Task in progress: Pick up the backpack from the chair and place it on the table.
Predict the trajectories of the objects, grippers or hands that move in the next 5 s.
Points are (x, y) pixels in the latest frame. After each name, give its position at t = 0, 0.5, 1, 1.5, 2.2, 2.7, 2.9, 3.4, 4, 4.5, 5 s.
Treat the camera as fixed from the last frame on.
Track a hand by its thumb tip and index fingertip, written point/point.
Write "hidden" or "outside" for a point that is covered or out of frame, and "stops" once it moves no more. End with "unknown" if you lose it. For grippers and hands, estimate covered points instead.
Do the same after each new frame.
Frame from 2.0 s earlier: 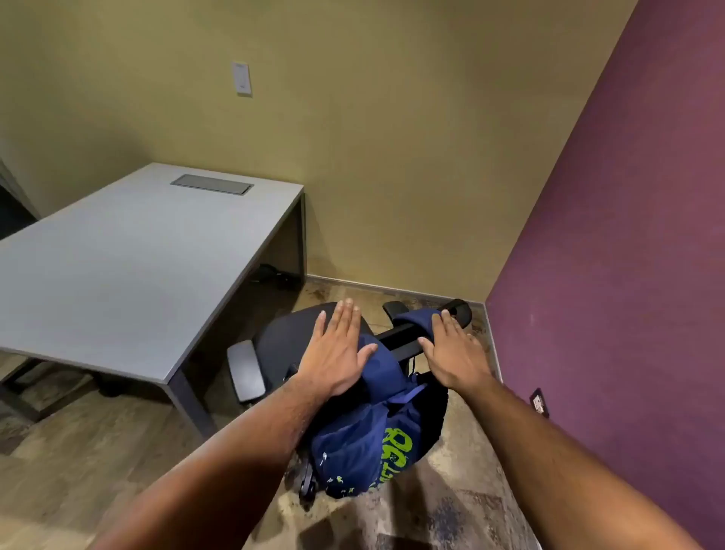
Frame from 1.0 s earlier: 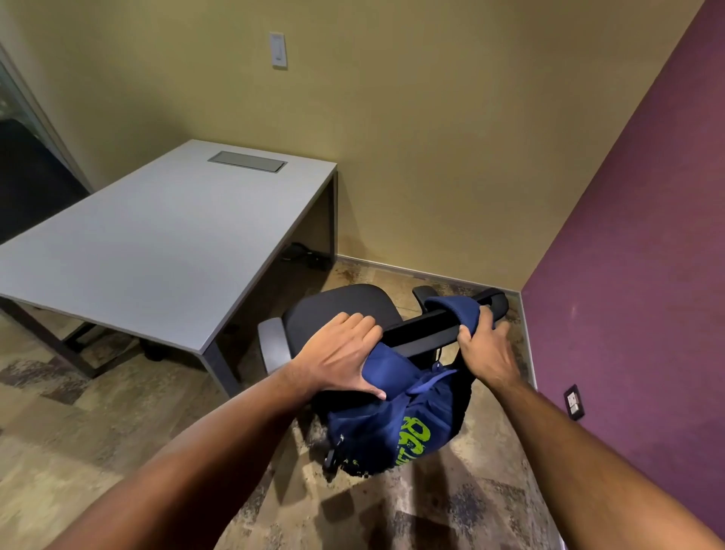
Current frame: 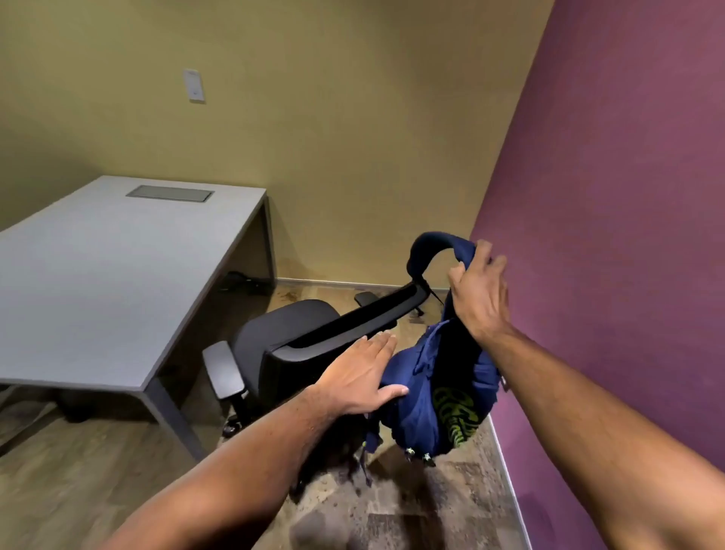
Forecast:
blue backpack with green lettering: (439, 391) (456, 415) (428, 442) (476, 385) (497, 303) (458, 257) (444, 240) (403, 215) (346, 185) (282, 151) (234, 133)
left hand: (409, 385)/(393, 331) (417, 349)/(418, 341) (434, 353)/(435, 355) (455, 320)/(466, 320) (476, 249)/(481, 248) (438, 209)/(442, 210) (423, 197)/(426, 199) (384, 175)/(385, 177) (329, 140)/(327, 142) (248, 98)/(246, 95) (198, 69)/(198, 65)
right hand: (463, 268)/(481, 252) (514, 280)/(528, 277) (495, 411)/(491, 389) (534, 338)/(512, 329) (533, 253)/(522, 251) (485, 209)/(477, 208) (466, 194)/(459, 194) (414, 169)/(407, 171) (349, 133)/(344, 135) (282, 89)/(280, 90) (235, 67)/(234, 69)

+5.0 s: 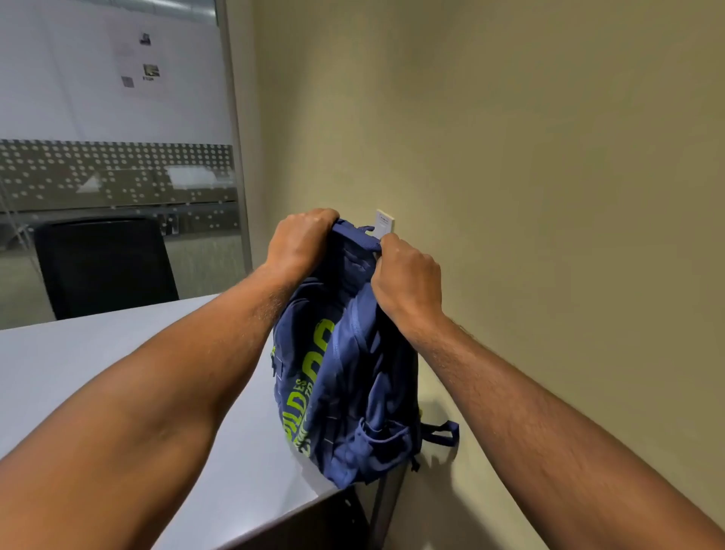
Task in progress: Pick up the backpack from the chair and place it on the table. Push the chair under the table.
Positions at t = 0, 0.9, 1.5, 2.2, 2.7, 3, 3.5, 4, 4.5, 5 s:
blue backpack with green lettering: (346, 363) (345, 361) (339, 345) stops
left hand: (322, 232)/(332, 226) (341, 261)/(346, 249) (350, 296)/(344, 266) (383, 441)/(366, 388) outside outside unknown
right hand: (394, 253)/(388, 256) (384, 273)/(389, 264) (391, 319)/(414, 295) (462, 493)/(498, 433) outside unknown

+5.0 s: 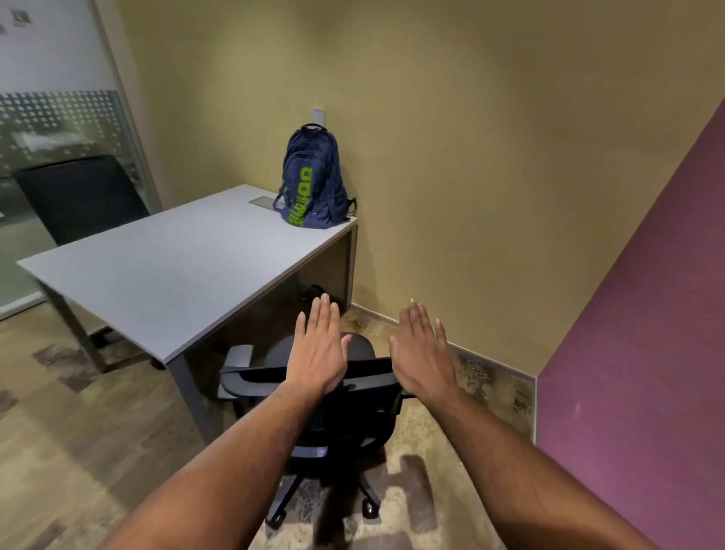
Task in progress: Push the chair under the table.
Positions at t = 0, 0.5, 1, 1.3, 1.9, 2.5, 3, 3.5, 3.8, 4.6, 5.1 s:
left hand: (348, 332)/(332, 302) (297, 363)/(279, 334) (289, 369)/(286, 362) (288, 369)/(286, 365) (303, 365)/(297, 359) (310, 354)/(304, 349) (311, 337)/(305, 333) (308, 302)/(302, 302) (304, 288)/(298, 292) (306, 255)/(295, 261) (299, 242)/(290, 249)
right hand: (394, 333)/(408, 304) (345, 358)/(360, 333) (352, 357)/(362, 347) (352, 356)/(361, 352) (366, 346)/(368, 358) (373, 344)/(373, 348) (369, 323)/(377, 334) (357, 288)/(366, 300) (352, 271)/(358, 284) (339, 235)/(343, 247) (332, 224)/(331, 233)

